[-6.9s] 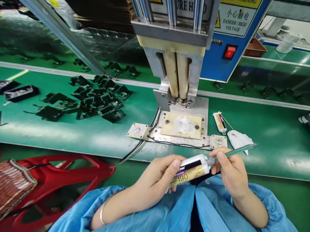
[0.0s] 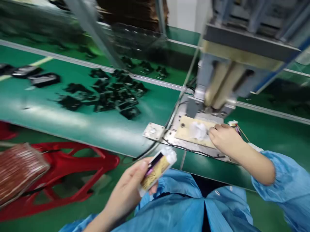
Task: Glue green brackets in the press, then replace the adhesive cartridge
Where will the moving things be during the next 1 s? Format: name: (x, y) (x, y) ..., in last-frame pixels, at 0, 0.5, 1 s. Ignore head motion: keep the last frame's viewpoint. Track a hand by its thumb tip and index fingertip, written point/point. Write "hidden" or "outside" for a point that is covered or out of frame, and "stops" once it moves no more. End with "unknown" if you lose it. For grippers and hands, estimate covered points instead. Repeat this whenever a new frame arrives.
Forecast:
used white and gold adhesive cartridge: (157, 169) (138, 178) (162, 188)
left hand: (153, 160)/(163, 161) (110, 183)/(146, 177) (147, 184)/(165, 177)

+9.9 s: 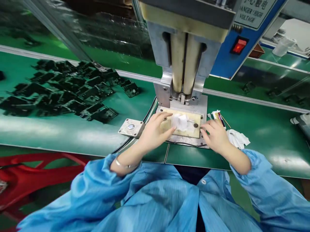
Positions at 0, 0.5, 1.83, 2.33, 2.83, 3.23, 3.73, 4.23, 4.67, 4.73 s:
green mixing nozzle with grey base: (210, 117) (210, 117) (216, 121) (234, 101) (254, 119) (278, 164) (218, 185) (221, 193) (218, 189) (219, 191)
new white and gold adhesive cartridge: (218, 119) (218, 119) (189, 131) (201, 134) (211, 137) (221, 147) (181, 162) (174, 163) (184, 183) (186, 186)
small grey cartridge cap: hidden hidden hidden hidden hidden hidden (200, 186) (206, 179) (210, 183) (211, 188)
left hand: (175, 127)/(173, 117) (167, 135)/(171, 131) (200, 137)/(207, 132) unknown
right hand: (201, 130)/(199, 128) (203, 134)/(202, 132) (210, 119)/(215, 122) (230, 103)/(234, 108) (251, 115)/(242, 121) (275, 168)/(257, 158) (222, 192)/(214, 178) (206, 187)/(206, 190) (220, 190)/(223, 197) (219, 193)/(223, 200)

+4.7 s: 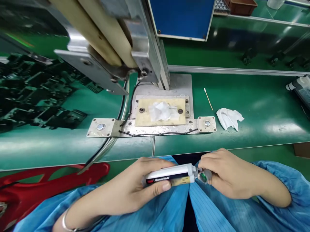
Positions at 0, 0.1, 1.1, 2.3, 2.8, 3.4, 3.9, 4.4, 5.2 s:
green mixing nozzle with grey base: (205, 177) (206, 178) (247, 219) hidden (270, 179) (263, 185) (244, 180) (244, 186) (241, 184)
new white and gold adhesive cartridge: (170, 177) (171, 179) (195, 188) hidden hidden (210, 176) (205, 175) (203, 180) (201, 185)
small grey cartridge cap: (198, 171) (199, 175) (223, 189) hidden hidden hidden hidden hidden hidden
left hand: (169, 186)/(179, 178) (173, 186)/(176, 188) (196, 183)/(198, 198) unknown
right hand: (208, 176)/(210, 183) (208, 178)/(211, 185) (229, 200)/(223, 197) unknown

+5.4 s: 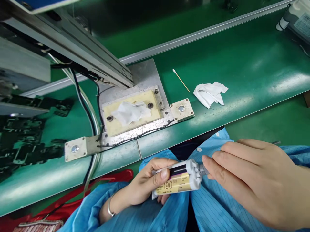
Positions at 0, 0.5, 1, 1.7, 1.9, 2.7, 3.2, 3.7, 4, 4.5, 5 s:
green mixing nozzle with grey base: (205, 170) (204, 172) (199, 176) (199, 183) (200, 183) (198, 176) (196, 173) (196, 175) (193, 171) (205, 160) (191, 168)
new white and gold adhesive cartridge: (175, 179) (175, 180) (174, 184) (172, 191) (172, 191) (173, 185) (170, 183) (172, 184) (169, 180) (156, 184) (156, 188)
left hand: (169, 173)/(183, 181) (172, 173)/(182, 183) (171, 175)/(177, 190) (171, 189)/(177, 193) (170, 191)/(175, 194) (175, 178)/(176, 191) (169, 174)/(165, 191) (172, 176)/(172, 193) (173, 171)/(172, 181) (156, 183)/(160, 195) (161, 193)/(165, 174)
right hand: (227, 174)/(210, 168) (218, 174)/(209, 171) (210, 180)/(205, 177) (211, 188)/(199, 180) (211, 189)/(200, 182) (209, 173)/(204, 178) (211, 180)/(208, 185) (209, 183)/(205, 185) (204, 173)/(198, 175) (196, 181)/(184, 169) (189, 164)/(194, 171)

